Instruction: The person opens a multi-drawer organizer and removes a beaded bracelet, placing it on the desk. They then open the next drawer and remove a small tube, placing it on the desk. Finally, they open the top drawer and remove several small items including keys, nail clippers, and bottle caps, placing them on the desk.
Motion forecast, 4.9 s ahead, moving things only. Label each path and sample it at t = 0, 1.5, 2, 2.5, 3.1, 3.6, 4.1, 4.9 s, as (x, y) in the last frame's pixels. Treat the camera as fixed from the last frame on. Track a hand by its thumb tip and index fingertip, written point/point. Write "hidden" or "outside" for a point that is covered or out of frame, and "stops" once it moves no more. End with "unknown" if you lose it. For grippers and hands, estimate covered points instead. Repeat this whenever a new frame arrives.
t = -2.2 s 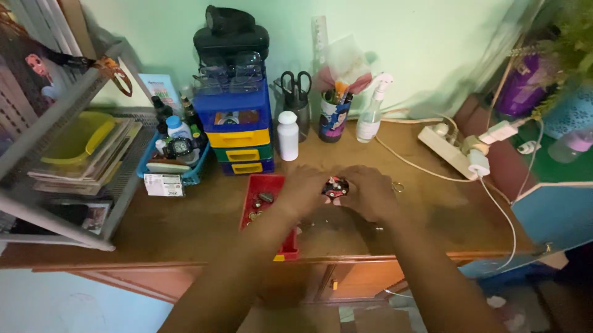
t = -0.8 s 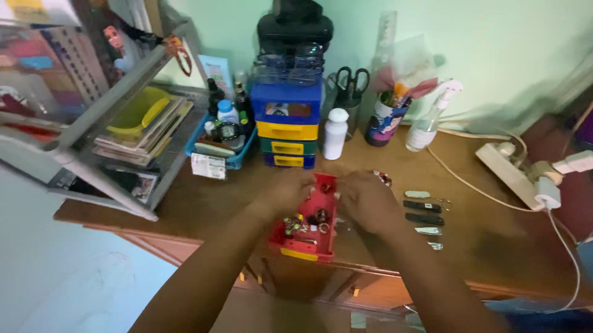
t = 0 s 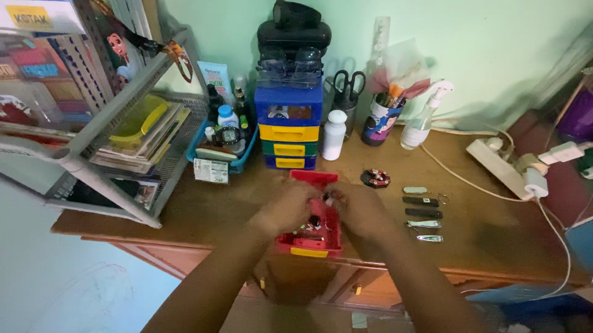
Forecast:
ring with large brown stone: (327, 197) hidden (381, 199) stops
ring with large black stone: (314, 221) (332, 200) (356, 206) (375, 212) stops
silver ring: (331, 225) (331, 225) (331, 225) (331, 225) (331, 225) (331, 225) (345, 221) (368, 214)
left hand: (316, 205)/(319, 203) (331, 197)/(332, 194) (324, 188)/(329, 181) (324, 203)/(330, 194) (319, 214)/(326, 207) (321, 218)/(324, 213) (323, 215)/(320, 217) (365, 220)/(367, 207)
right hand: (332, 198)/(324, 193) (357, 203)/(346, 185) (379, 207)/(378, 190) (379, 220)/(383, 217) (394, 219)/(389, 215) (383, 222)/(375, 210) (403, 199)/(397, 203) (374, 222)/(372, 209)

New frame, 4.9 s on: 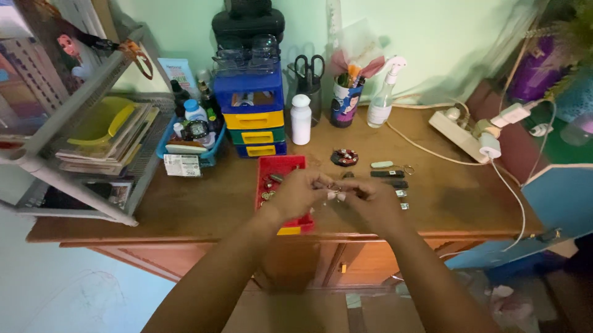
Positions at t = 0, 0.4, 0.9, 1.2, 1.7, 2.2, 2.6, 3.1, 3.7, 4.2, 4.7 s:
silver ring: (332, 189) (352, 196) (351, 204) stops
small gold ring: (296, 168) (296, 168) (296, 168) (303, 164) (317, 156) (332, 147) (335, 170) (331, 176) (326, 183) stops
metal ring with small dark stone: (269, 185) (269, 185) (269, 185) (269, 185) (269, 185) (269, 185) (269, 185) hidden hidden (276, 174) (323, 172)
left hand: (331, 196)/(333, 183) (331, 199)/(343, 191) (335, 197)/(333, 199) (290, 169)/(292, 160) (284, 169)/(287, 168) (334, 152)/(331, 142) (328, 169)/(331, 157) (291, 162)/(301, 156) (256, 178)/(258, 177) (263, 174)/(266, 162) (315, 177)/(320, 172)
right hand: (339, 196)/(336, 184) (355, 204)/(353, 199) (352, 208)/(357, 204) (330, 176)/(329, 169) (310, 171)/(308, 164) (332, 151)/(333, 139) (337, 174)/(334, 167) (323, 171)/(321, 164) (266, 185)/(271, 180) (275, 165)/(272, 162) (332, 177)/(324, 165)

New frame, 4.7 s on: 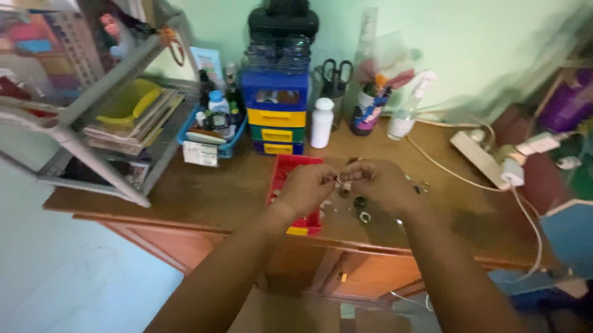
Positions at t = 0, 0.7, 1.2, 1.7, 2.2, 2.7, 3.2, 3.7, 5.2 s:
metal ring with small dark stone: (340, 179) hidden hidden hidden hidden (339, 209) stops
dark oblong stone pendant: (289, 177) (289, 177) (289, 177) (290, 172) (292, 167) (339, 165) (375, 176) (441, 213) (438, 212)
left hand: (334, 183)/(339, 179) (333, 208)/(338, 207) (277, 174)/(276, 177) (275, 170)/(279, 164) (283, 171)/(286, 165) (339, 170)/(340, 152) (360, 180)/(363, 177) (415, 224)/(419, 215) (282, 181)/(280, 164)
right hand: (350, 185)/(343, 173) (350, 220)/(350, 209) (311, 179)/(308, 171) (297, 172)/(298, 173) (294, 167)/(286, 160) (348, 170)/(341, 156) (381, 182)/(379, 173) (442, 211)/(440, 209) (290, 170)/(290, 168)

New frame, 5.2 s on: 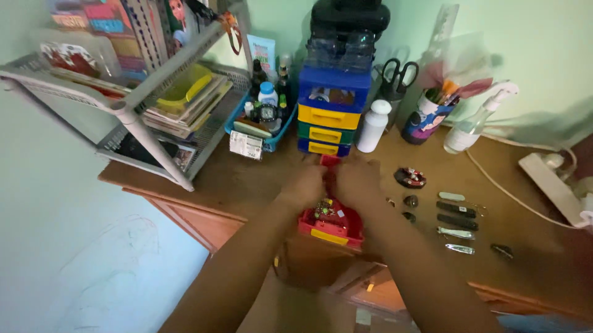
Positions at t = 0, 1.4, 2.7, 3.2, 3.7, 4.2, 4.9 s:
thin gold ring: hidden (352, 167) (395, 176) (391, 183) (388, 192) stops
left hand: (327, 190)/(328, 171) (344, 164)/(344, 158) (376, 178)/(374, 177) (360, 173)/(363, 165) (317, 203)/(314, 170) (313, 200)/(324, 197) (320, 198)/(323, 189)
right hand: (338, 180)/(338, 177) (358, 166)/(353, 159) (409, 198)/(401, 187) (386, 171)/(375, 161) (327, 206)/(331, 201) (333, 199)/(330, 203) (336, 200)/(335, 191)

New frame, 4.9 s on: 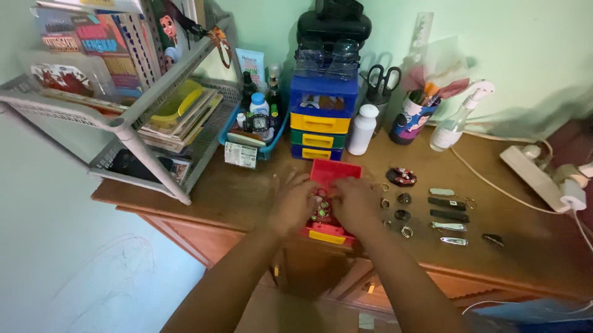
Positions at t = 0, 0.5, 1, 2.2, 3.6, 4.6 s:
small metal ring: hidden (346, 197) (430, 228) hidden (425, 246) (425, 246)
small yellow block: hidden hidden (345, 203) (345, 203) (421, 193) (485, 217)
left hand: (319, 198)/(322, 189) (341, 202)/(342, 188) (424, 231)/(432, 221) (338, 196)/(337, 192) (405, 191)/(403, 189) (405, 199)/(401, 198)
right hand: (335, 199)/(333, 190) (349, 202)/(343, 192) (446, 230)/(433, 227) (364, 205)/(367, 204) (430, 201)/(424, 190) (416, 191)/(406, 182)

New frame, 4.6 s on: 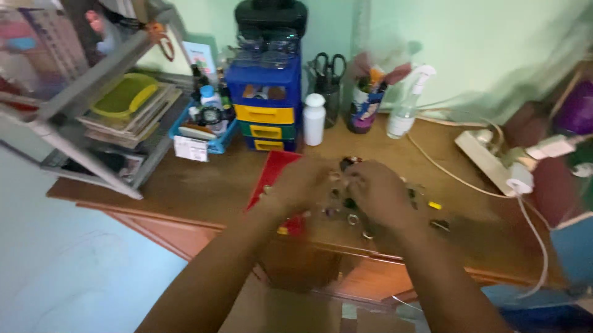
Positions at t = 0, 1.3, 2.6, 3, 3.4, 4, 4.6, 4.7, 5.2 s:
green bead chain bracelet: (266, 192) (274, 195) (274, 162) (283, 164) (291, 169) (279, 181) (280, 186) (281, 188) (292, 176)
left hand: (337, 189)/(335, 188) (258, 193)/(265, 183) (263, 156)/(271, 154) (282, 195)/(287, 174) (268, 189)/(272, 182) (257, 178)/(259, 177) (251, 179)/(259, 176) (250, 179)/(254, 177) (265, 186)/(273, 184)
right hand: (352, 181)/(345, 172) (277, 188)/(273, 185) (272, 146)/(269, 134) (272, 143)/(270, 132) (303, 157)/(302, 146) (293, 181)/(288, 177) (300, 183)/(294, 178) (301, 182)/(295, 176) (292, 166)/(284, 160)

